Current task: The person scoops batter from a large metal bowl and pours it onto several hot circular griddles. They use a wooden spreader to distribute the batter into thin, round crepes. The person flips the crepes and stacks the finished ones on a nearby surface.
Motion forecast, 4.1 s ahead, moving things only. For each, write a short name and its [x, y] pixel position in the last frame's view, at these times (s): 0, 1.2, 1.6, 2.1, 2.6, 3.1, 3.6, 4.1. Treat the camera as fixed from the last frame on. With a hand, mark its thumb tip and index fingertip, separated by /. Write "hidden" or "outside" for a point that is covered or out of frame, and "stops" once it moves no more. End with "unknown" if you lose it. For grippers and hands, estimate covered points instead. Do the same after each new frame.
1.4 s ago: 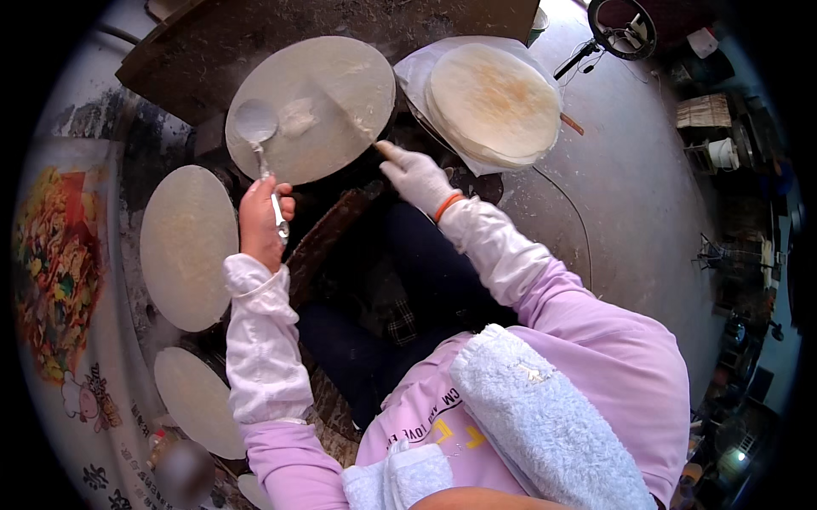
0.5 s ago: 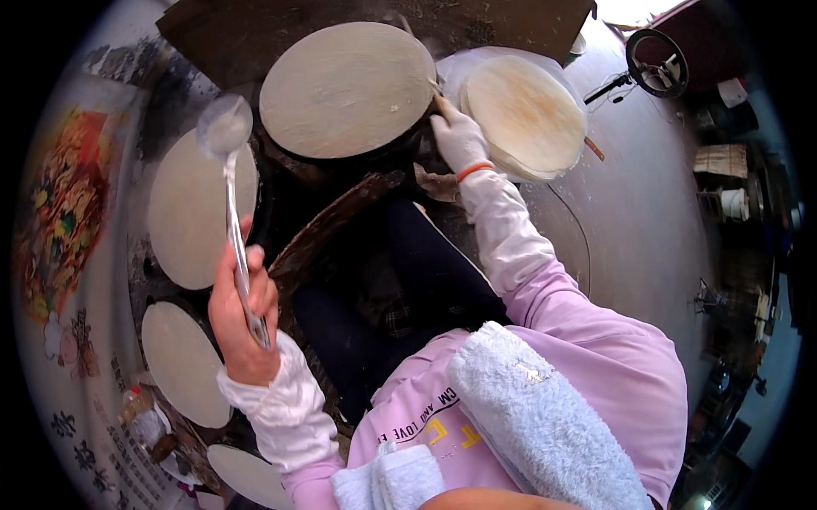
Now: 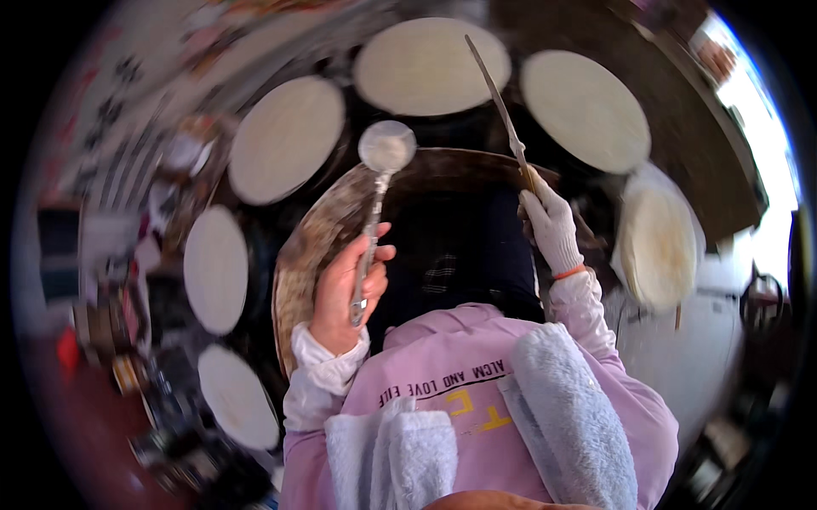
metal ladle: [377, 210] [260, 366] [249, 362] [257, 378] [294, 413] [358, 475] outside outside
wooden spreader with green handle: [511, 134] [267, 161] [271, 151] [265, 157] [238, 265] [381, 476] [436, 507] [399, 508]
thin round crepe: hidden [322, 488] [322, 488] [322, 488] [322, 488] [322, 488] [324, 487] [237, 490]
left hand: [358, 237]/[382, 227] [269, 391]/[274, 371] [259, 390]/[266, 368] [268, 404]/[272, 382] [305, 431]/[308, 411] [371, 471]/[368, 464] outside/[426, 507] outside/[387, 507]
right hand: [525, 198]/[524, 171] [279, 164]/[283, 160] [291, 155]/[292, 147] [282, 156]/[284, 150] [272, 268]/[255, 248] [355, 457]/[347, 455] [338, 477]/[337, 482] [190, 483]/[188, 483]

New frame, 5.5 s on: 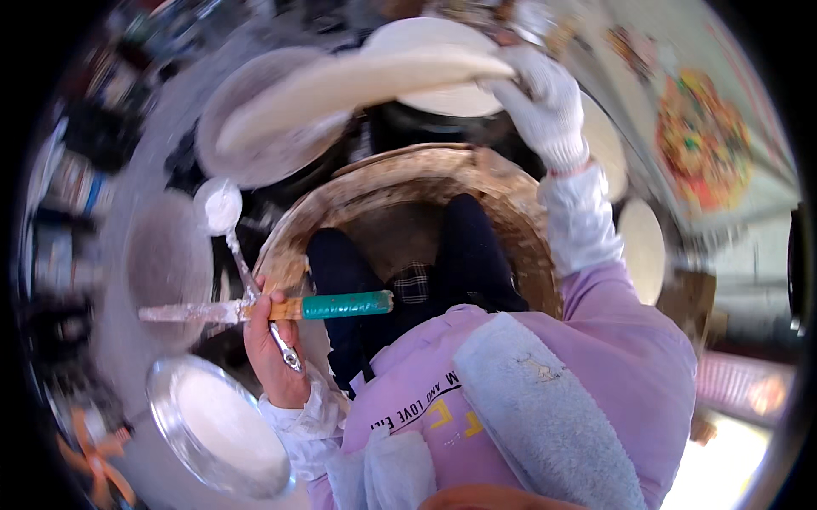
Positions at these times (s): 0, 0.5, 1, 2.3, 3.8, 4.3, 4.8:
metal ladle: [244, 270] [394, 206] [566, 262] [439, 173] [288, 466] [240, 460] [214, 437]
wooden spreader with green handle: [266, 309] [359, 267] [508, 293] [429, 234] [257, 415] [215, 403] [210, 422]
thin round crepe: [364, 84] [653, 409] [552, 503] hidden hidden hidden hidden
left hand: [257, 302]/[260, 279] [350, 261]/[378, 239] [492, 317]/[526, 266] [424, 233]/[436, 207] [299, 468]/[297, 453] [247, 459]/[250, 455] [213, 437]/[214, 432]
right hand: [482, 83]/[485, 63] [668, 446]/[674, 440] outside [624, 184]/[620, 193] [300, 407]/[283, 401] [224, 403]/[225, 403] [217, 419]/[217, 419]

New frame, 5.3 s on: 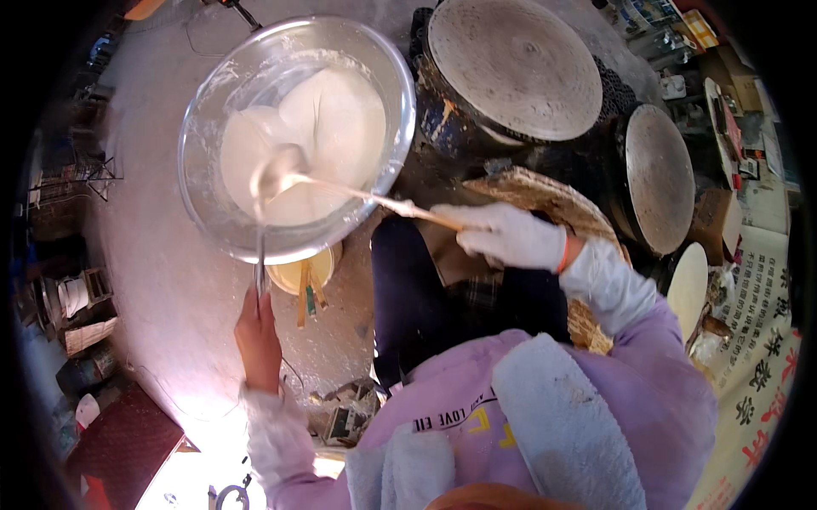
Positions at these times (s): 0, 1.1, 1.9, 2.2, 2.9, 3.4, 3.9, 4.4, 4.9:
metal ladle: [262, 223] [316, 220] [152, 160] [256, 234] [508, 80] [519, 48] outside [320, 199] [316, 214]
wooden spreader with green handle: [408, 209] [392, 187] [243, 58] [346, 196] [630, 184] [624, 144] [581, 112] [600, 137] [588, 110]
left hand: [264, 296]/[258, 283] [306, 233]/[313, 240] [174, 226]/[209, 175] [244, 254]/[265, 240] [492, 112]/[500, 105] [494, 97]/[492, 66] [492, 19]/[484, 17] [351, 225]/[348, 247] [381, 251]/[374, 249]
right hand: [466, 241]/[440, 214] [405, 197]/[400, 201] [331, 196]/[299, 72] [389, 232]/[376, 188] [626, 232]/[622, 190] [609, 170]/[611, 148] [570, 133]/[568, 118] [590, 167]/[601, 149] [582, 131]/[587, 116]

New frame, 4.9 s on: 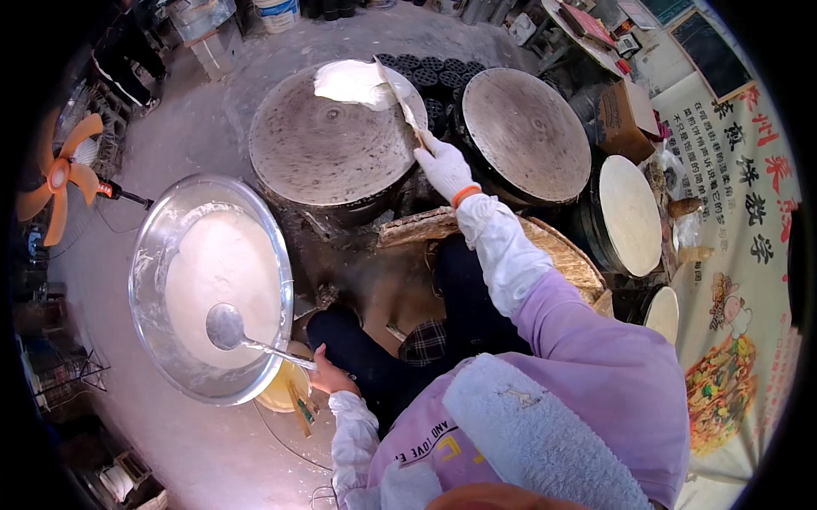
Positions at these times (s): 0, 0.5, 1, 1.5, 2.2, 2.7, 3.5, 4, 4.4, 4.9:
wooden spreader with green handle: [414, 126] [355, 112] [333, 130] [333, 131] [370, 160] [382, 177] [285, 198] [301, 225] [404, 194] [423, 182]
right hand: [418, 151]/[418, 131] [372, 136]/[366, 119] [360, 152]/[354, 135] [366, 144]/[352, 131] [417, 172]/[398, 158] [402, 204]/[391, 183] [285, 220]/[284, 206] [309, 249]/[305, 235] [411, 205]/[398, 199] [437, 198]/[424, 182]

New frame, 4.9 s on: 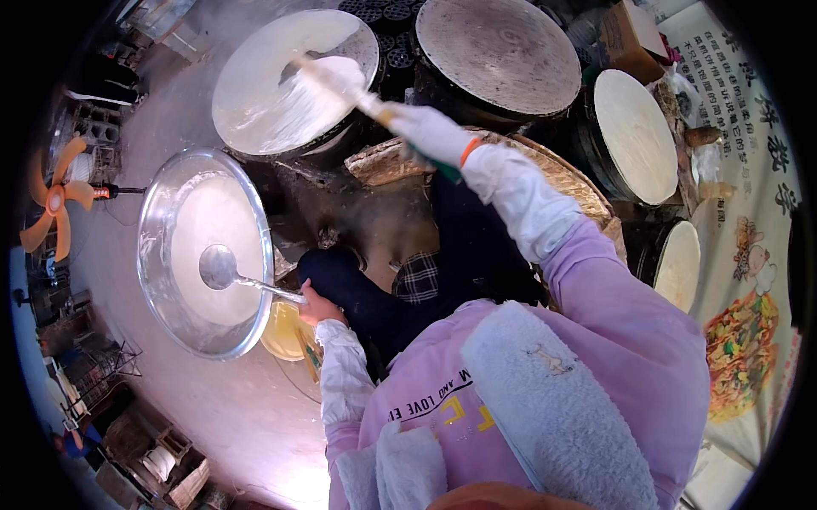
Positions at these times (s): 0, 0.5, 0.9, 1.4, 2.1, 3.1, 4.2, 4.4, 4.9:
metal ladle: [253, 283] [259, 188] [289, 97] [313, 100] [283, 156] [220, 146] [209, 317] [215, 327] [208, 338]
wooden spreader with green handle: [377, 110] [382, 125] [378, 66] [381, 53] [349, 92] [354, 89] [327, 288] [292, 314] [296, 267]
left hand: [307, 282]/[312, 282] [259, 217]/[282, 223] [283, 113]/[304, 110] [320, 112]/[327, 114] [281, 182]/[295, 169] [219, 167]/[239, 146] [210, 341]/[219, 317] [217, 350]/[225, 327] [211, 356]/[217, 335]
right hand: [391, 123]/[381, 110] [410, 138]/[393, 125] [402, 90]/[386, 69] [383, 73]/[382, 63] [361, 112]/[356, 90] [359, 106]/[354, 89] [367, 300]/[344, 281] [340, 323]/[304, 298] [331, 285]/[315, 262]

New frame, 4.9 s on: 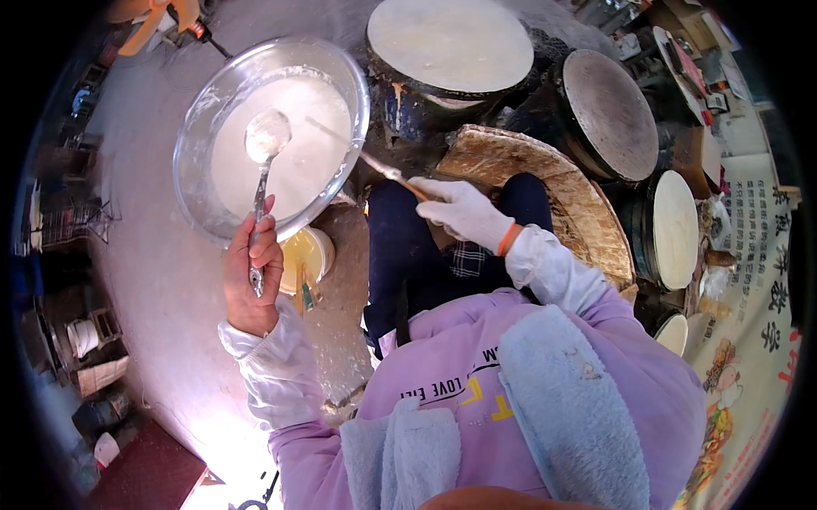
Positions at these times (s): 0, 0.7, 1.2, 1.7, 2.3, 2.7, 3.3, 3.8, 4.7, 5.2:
metal ladle: [260, 195] [502, 102] [658, 135] [648, 93] [547, 87] [480, 160] [460, 169] [465, 168] [464, 172] [456, 173]
wooden spreader with green handle: [398, 177] [623, 199] [670, 214] [637, 168] [639, 145] [633, 160] [624, 116] [631, 119] [631, 109] [624, 101]
left hand: [251, 215]/[271, 198] [475, 116]/[493, 118] [655, 140]/[651, 146] [618, 102]/[631, 83] [538, 145]/[527, 151] [463, 201]/[454, 205] [445, 206]/[444, 203] [447, 203]/[448, 201] [448, 206]/[447, 203] [443, 212]/[441, 208]
right hand: [427, 208]/[415, 184] [625, 230]/[614, 206] [660, 238]/[664, 222] [628, 182]/[632, 174] [633, 160]/[639, 152] [623, 174]/[632, 167] [619, 129]/[620, 127] [627, 135]/[627, 129] [630, 128]/[630, 116] [623, 117]/[622, 104]

